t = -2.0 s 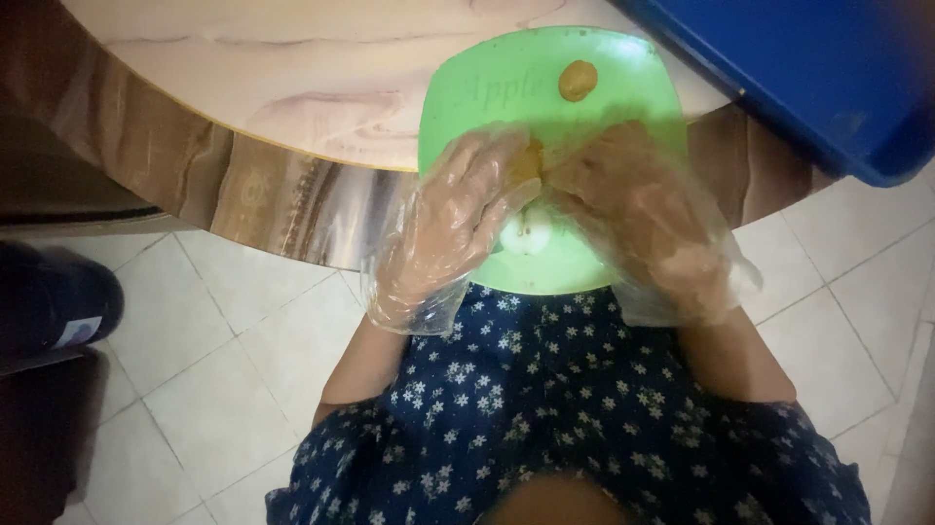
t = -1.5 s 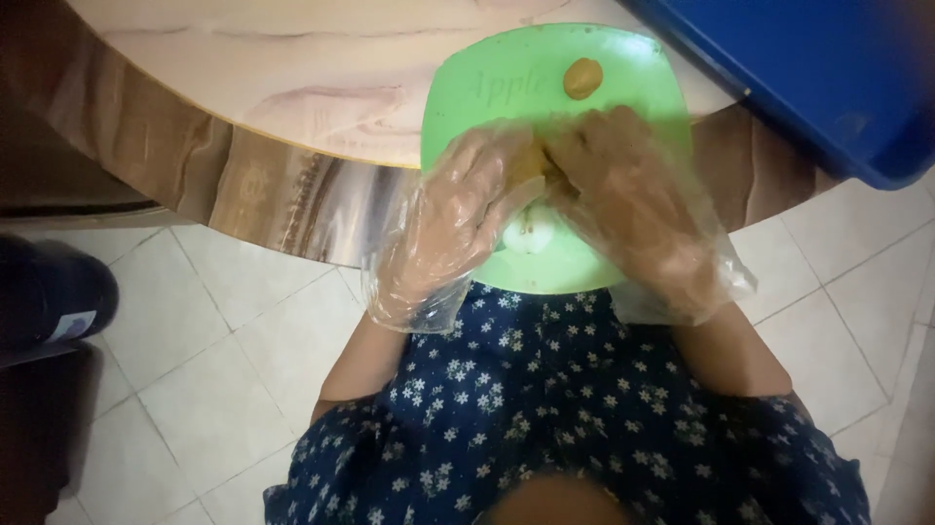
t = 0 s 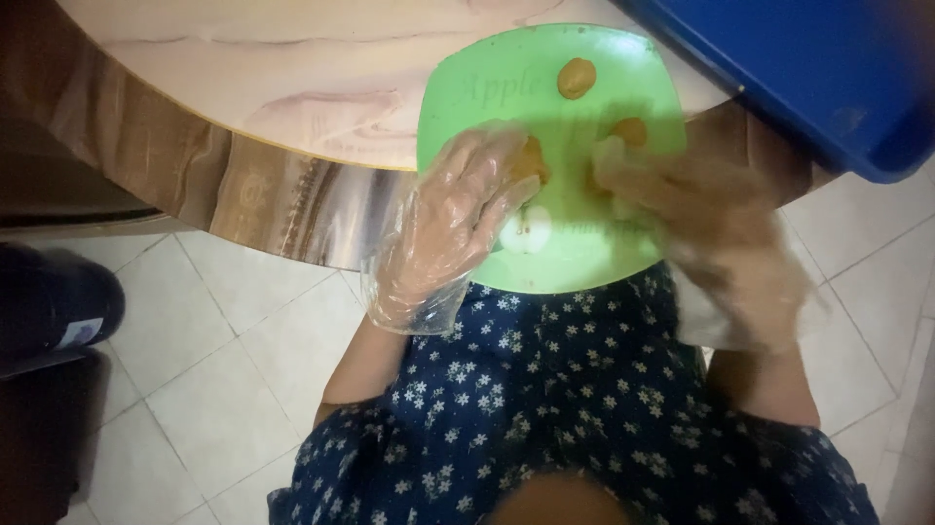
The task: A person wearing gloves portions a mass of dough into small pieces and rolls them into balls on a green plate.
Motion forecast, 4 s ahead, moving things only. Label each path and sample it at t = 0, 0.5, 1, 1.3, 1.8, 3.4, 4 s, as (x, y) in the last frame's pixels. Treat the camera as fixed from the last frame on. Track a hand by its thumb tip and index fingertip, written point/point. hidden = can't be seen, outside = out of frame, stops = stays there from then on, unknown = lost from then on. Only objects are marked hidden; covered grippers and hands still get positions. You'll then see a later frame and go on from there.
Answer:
small dough ball: (598, 178) (586, 191) (592, 203) (592, 203) (592, 203) (592, 203) hidden
left hand: (522, 182)/(518, 128) (522, 184)/(521, 134) (521, 185)/(522, 135) (521, 185)/(522, 134) (518, 182)/(525, 144) (512, 178)/(532, 163) (526, 203)/(510, 122)
right hand: (616, 200)/(613, 180) (577, 199)/(580, 197) (627, 141)/(647, 162) (595, 133)/(602, 138) (647, 248)/(557, 197) unknown

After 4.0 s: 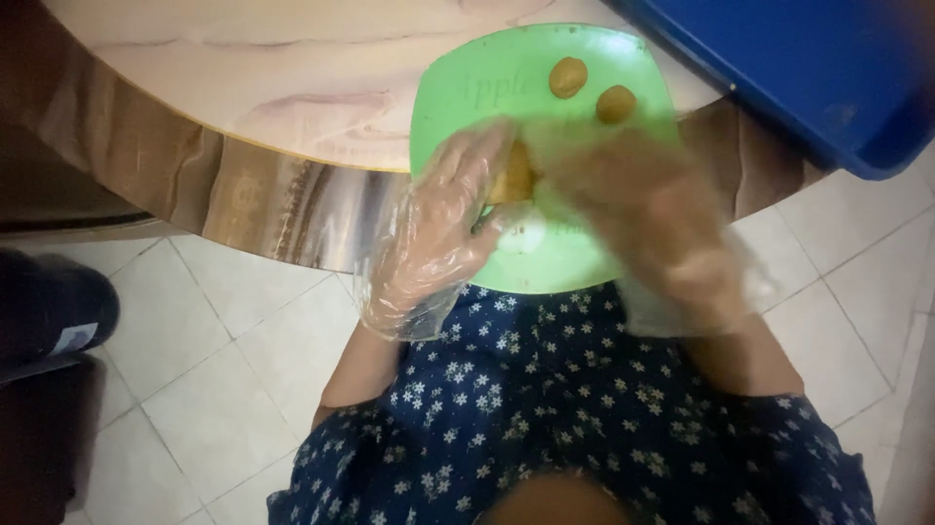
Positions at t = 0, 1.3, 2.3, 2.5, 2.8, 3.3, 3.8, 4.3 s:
right hand: (570, 188)/(583, 201) (601, 185)/(622, 210) (602, 158)/(616, 174) (639, 144)/(630, 126) (624, 214)/(597, 168) (638, 144)/(650, 156) (612, 226)/(608, 191) (655, 231)/(628, 162)

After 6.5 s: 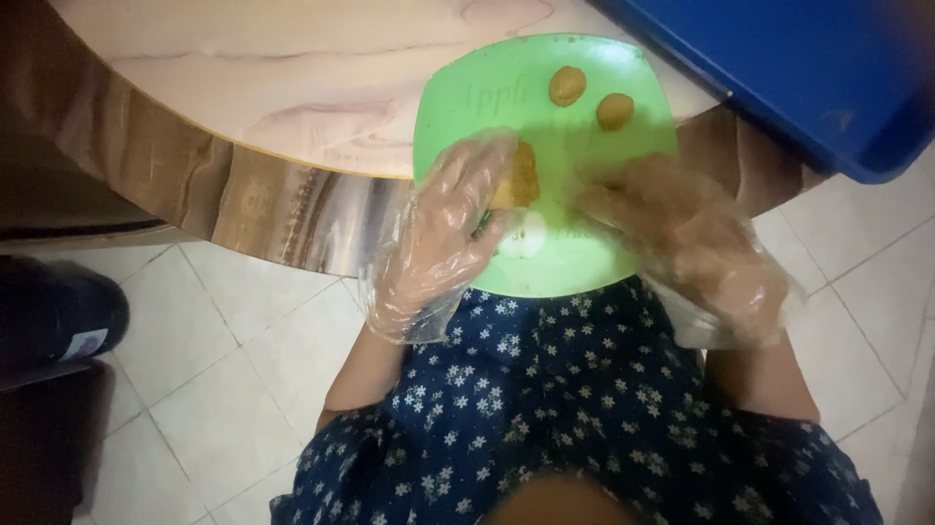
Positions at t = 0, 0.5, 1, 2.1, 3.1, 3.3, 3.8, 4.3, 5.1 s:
small dough ball: (567, 86) (567, 86) (567, 86) (567, 86) (567, 86) (567, 86) (567, 86) (544, 86) (542, 90)
right hand: (585, 198)/(595, 201) (645, 185)/(617, 185) (649, 185)/(613, 167) (665, 76)/(625, 60) (584, 72)/(577, 24) (616, 191)/(587, 194) (646, 196)/(633, 158) (563, 77)/(527, 56) (570, 72)/(536, 44)

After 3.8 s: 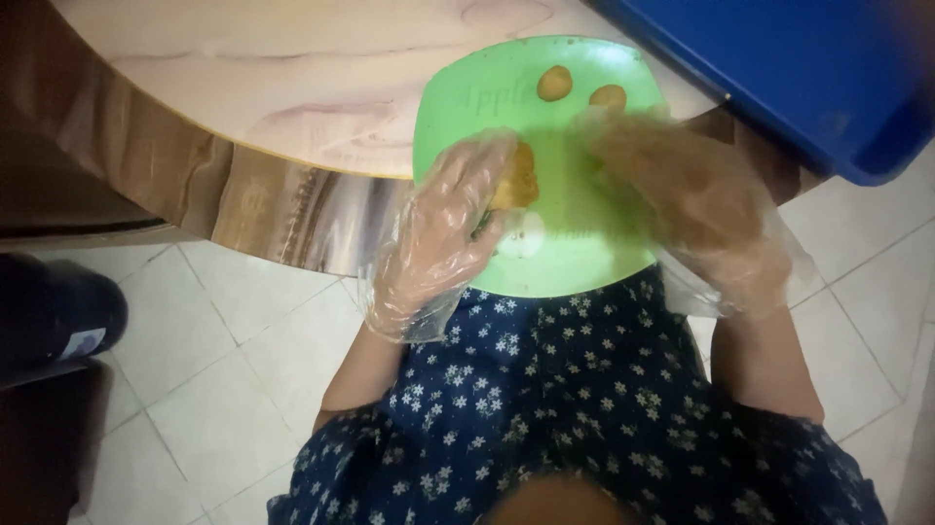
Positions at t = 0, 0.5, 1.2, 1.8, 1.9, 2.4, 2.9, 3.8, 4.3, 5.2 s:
left hand: (516, 204)/(509, 133) (510, 202)/(511, 138) (513, 201)/(509, 140) (514, 200)/(510, 137) (510, 202)/(509, 138) (514, 203)/(509, 139) (512, 204)/(506, 139) (487, 213)/(510, 147) stops
right hand: (647, 199)/(633, 162) (565, 81)/(529, 60) (571, 76)/(538, 49) (617, 109)/(600, 96) (626, 134)/(616, 119) (612, 193)/(594, 167) (614, 168)/(614, 128) (495, 174)/(510, 170) (493, 208)/(496, 169) (526, 177)/(522, 154)

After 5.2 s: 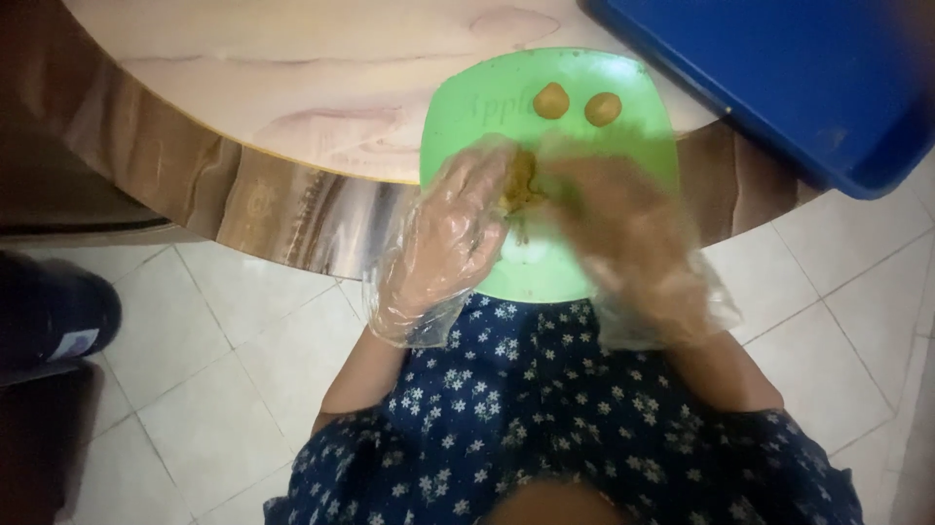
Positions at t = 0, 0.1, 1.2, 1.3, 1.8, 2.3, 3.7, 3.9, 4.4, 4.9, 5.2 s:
large lump of dough: (517, 175) (515, 177) (514, 185) (512, 184) (507, 191) (516, 169) stops
small dough piece: (535, 201) (537, 205) (527, 209) (529, 209) (541, 209) (552, 208) hidden (577, 240) (578, 235) (578, 230) (578, 227)
right hand: (533, 181)/(529, 158) (537, 175)/(535, 155) (512, 204)/(518, 189) (517, 203)/(520, 189) (583, 215)/(579, 206) (664, 196)/(627, 193) (584, 221)/(535, 227) (579, 237)/(538, 230) (540, 255)/(548, 222) (568, 221)/(541, 201) (598, 220)/(584, 188)

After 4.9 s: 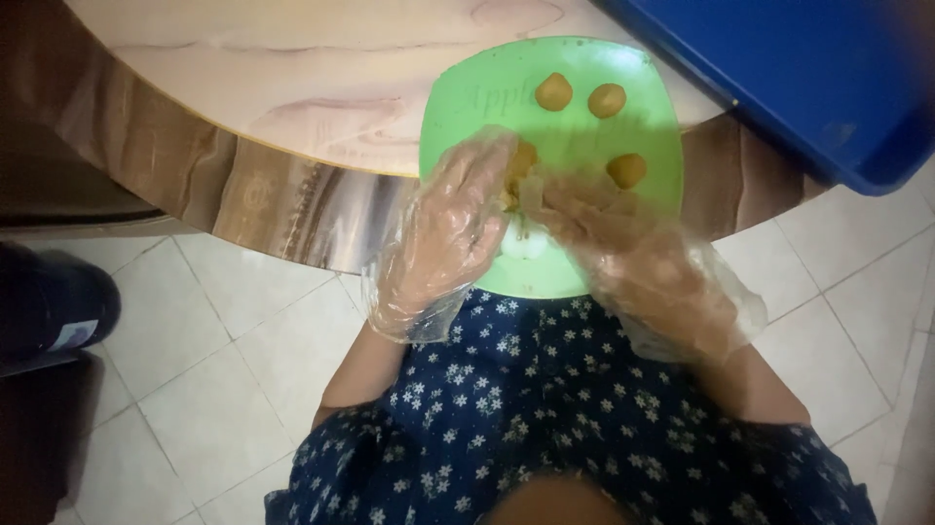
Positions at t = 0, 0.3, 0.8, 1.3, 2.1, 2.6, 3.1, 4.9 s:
large lump of dough: (519, 163) (517, 163) (519, 166) (521, 165) (499, 175) (508, 171) stops
left hand: (496, 200)/(515, 134) (496, 199)/(517, 136) (489, 201)/(511, 137) (490, 203)/(512, 141) (450, 180)/(464, 120) (528, 214)/(495, 114) (524, 213)/(493, 119) (519, 208)/(496, 122)
right hand: (568, 211)/(541, 191) (599, 210)/(585, 178) (579, 225)/(550, 216) (585, 227)/(556, 204) (557, 136)/(567, 187) (516, 148)/(531, 183) (527, 147)/(532, 199) (579, 244)/(569, 236)

